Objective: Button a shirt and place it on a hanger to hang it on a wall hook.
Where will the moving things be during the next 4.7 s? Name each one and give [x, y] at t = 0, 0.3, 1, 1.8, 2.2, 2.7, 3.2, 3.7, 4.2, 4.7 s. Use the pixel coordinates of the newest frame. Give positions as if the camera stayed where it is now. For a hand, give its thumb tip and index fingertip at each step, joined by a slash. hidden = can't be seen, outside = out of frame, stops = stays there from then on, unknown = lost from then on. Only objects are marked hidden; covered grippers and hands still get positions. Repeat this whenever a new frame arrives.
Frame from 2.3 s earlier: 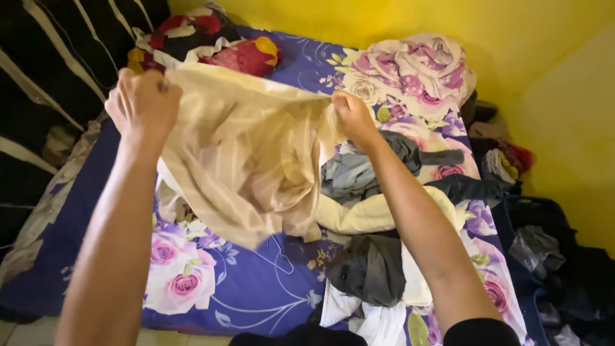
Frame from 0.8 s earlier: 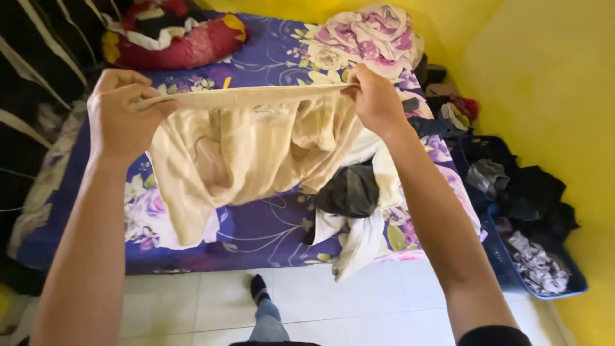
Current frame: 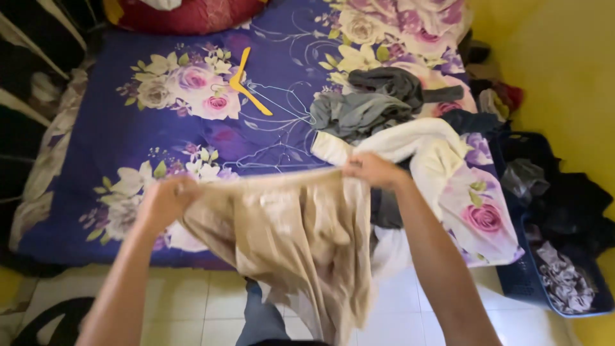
beige striped shirt: [288, 240] [273, 183] [265, 193] [260, 195] [257, 175] [257, 175] [257, 175] [254, 173] [251, 180] [250, 185]
purple wire hanger: [274, 156] [274, 156] [281, 147] [290, 136] [265, 140] [263, 139] [270, 138] [277, 137] [276, 158] [278, 156]
light blue wire hanger: [274, 169] [274, 169] [274, 169] [285, 129] [244, 145] [240, 146] [227, 140] [252, 145] stops
left hand: [197, 192]/[195, 185] [207, 166]/[205, 161] [215, 163]/[211, 161] [211, 163]/[208, 165] [241, 131]/[236, 132] [233, 133]/[237, 137] [213, 121]/[221, 121] [231, 159]/[222, 147] [203, 167]/[199, 170] [206, 178]/[196, 180]
right hand: [344, 174]/[344, 175] [315, 146]/[316, 147] [280, 139]/[278, 130] [327, 113]/[322, 110] [307, 124]/[303, 123] [305, 127]/[302, 126] [323, 123]/[320, 123] [278, 169]/[280, 173] [286, 125]/[287, 118] [302, 124]/[302, 124]

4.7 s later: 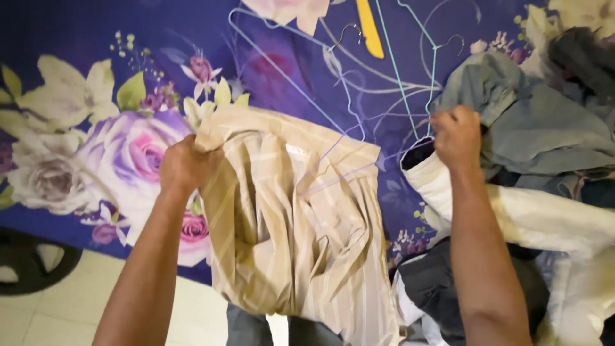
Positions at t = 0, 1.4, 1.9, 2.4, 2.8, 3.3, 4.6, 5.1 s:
beige striped shirt: [293, 221] [290, 219] [307, 247] [291, 234] [285, 225] [275, 242] [288, 212] [294, 211]
purple wire hanger: [356, 154] [291, 175] [291, 175] [291, 175] [291, 175] [291, 175] [325, 144] [320, 146]
left hand: [220, 151]/[200, 143] [235, 212]/[218, 185] [282, 269]/[280, 266] [275, 283]/[274, 274] [259, 327]/[263, 318] [255, 269]/[255, 265] [218, 152]/[215, 152] [259, 148]/[246, 154]
right hand: [433, 123]/[432, 122] [382, 183]/[384, 187] [393, 199]/[393, 197] [328, 246]/[341, 238] [286, 295]/[306, 281] [303, 247]/[310, 244] [344, 151]/[345, 147] [315, 176]/[342, 182]

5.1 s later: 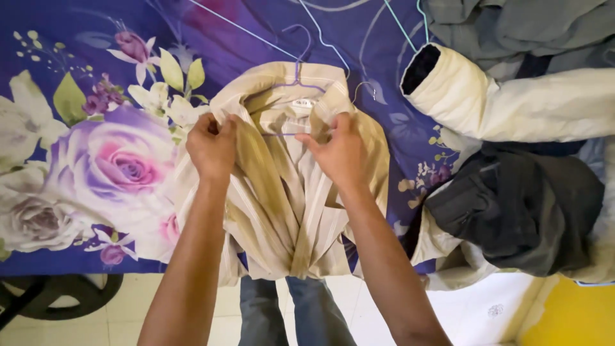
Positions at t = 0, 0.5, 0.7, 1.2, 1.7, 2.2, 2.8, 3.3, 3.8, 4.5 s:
beige striped shirt: [288, 178] [294, 180] [296, 181] [293, 183] [292, 176] [294, 180] [294, 183] stops
left hand: [230, 119]/[220, 131] [315, 150]/[314, 142] [311, 153]/[301, 144] [297, 141]/[307, 147] [293, 137]/[295, 135] [316, 169]/[311, 154] [305, 174]/[301, 166] [305, 189]/[309, 180] stops
right hand: [301, 132]/[334, 130] [333, 136]/[333, 128] [327, 145]/[328, 131] [321, 148]/[325, 144] [334, 131]/[337, 127] [318, 176]/[318, 164] [312, 183]/[313, 177] [320, 190]/[322, 188] [315, 190]/[317, 188] [315, 193]/[320, 191]

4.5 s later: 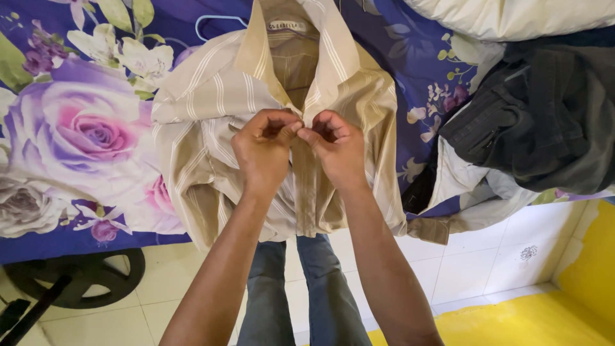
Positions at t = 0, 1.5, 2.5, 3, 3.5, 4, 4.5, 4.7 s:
beige striped shirt: [279, 125] [282, 134] [281, 134] [280, 143] [280, 152] [279, 156] [280, 162] [282, 162]
left hand: [295, 124]/[294, 117] [309, 122]/[309, 106] [285, 158]/[289, 145] [299, 166]/[293, 159] [299, 171]/[294, 169] [298, 174]/[298, 169] [289, 181]/[293, 156] [291, 185]/[308, 153]
right hand: [304, 129]/[310, 126] [321, 116]/[320, 108] [307, 150]/[326, 143] [314, 157]/[315, 154] [315, 168]/[317, 160] [308, 173]/[309, 168] [310, 176]/[311, 164] [321, 174]/[319, 165]

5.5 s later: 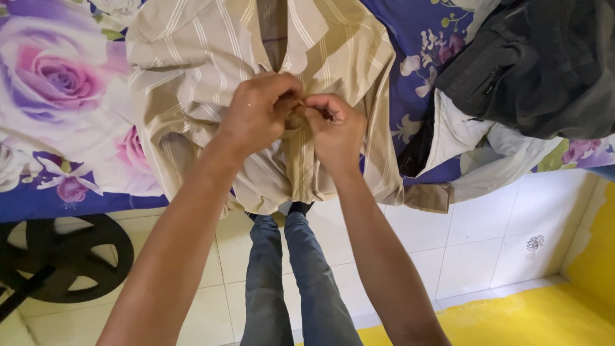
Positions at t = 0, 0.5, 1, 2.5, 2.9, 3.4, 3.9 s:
beige striped shirt: [264, 86] [261, 86] [265, 98] [269, 120] stops
left hand: [293, 103]/[298, 96] [299, 107]/[305, 91] [277, 156]/[275, 149] [290, 180]/[282, 169] [281, 182]/[286, 149] [300, 165]/[299, 159] [294, 160]/[293, 155]
right hand: [302, 110]/[306, 104] [324, 107]/[316, 98] [294, 157]/[300, 144] [299, 178]/[302, 166] [302, 171]/[304, 164] [305, 165]/[309, 160] [300, 167]/[303, 159]

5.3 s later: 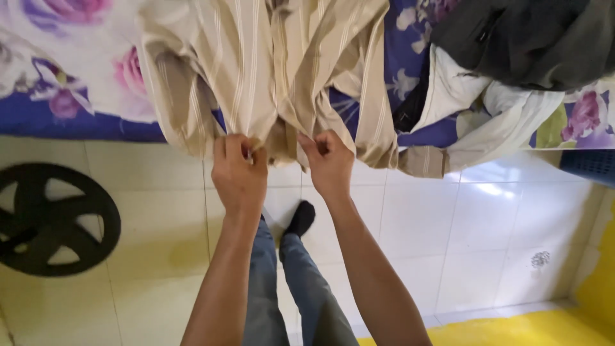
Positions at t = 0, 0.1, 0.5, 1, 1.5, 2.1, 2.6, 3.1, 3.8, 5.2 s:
beige striped shirt: [269, 58] [269, 61] [270, 66] [268, 72] [263, 76] [267, 80] [269, 85] [266, 88] [266, 91] [269, 82]
left hand: [257, 146]/[250, 140] [265, 151]/[254, 143] [278, 165]/[271, 158] [284, 162]/[274, 145] [276, 156]/[276, 146] [285, 159]/[280, 148] [285, 158]/[283, 149] [285, 158]/[279, 153] [294, 150]/[314, 135] [306, 127]/[307, 123]
right hand: [302, 138]/[316, 152] [297, 140]/[305, 147] [290, 158]/[290, 154] [293, 159]/[292, 152] [292, 161]/[293, 151] [297, 162]/[298, 153] [299, 162]/[301, 151] [299, 163]/[302, 154] [312, 156]/[312, 148] [313, 129]/[318, 127]

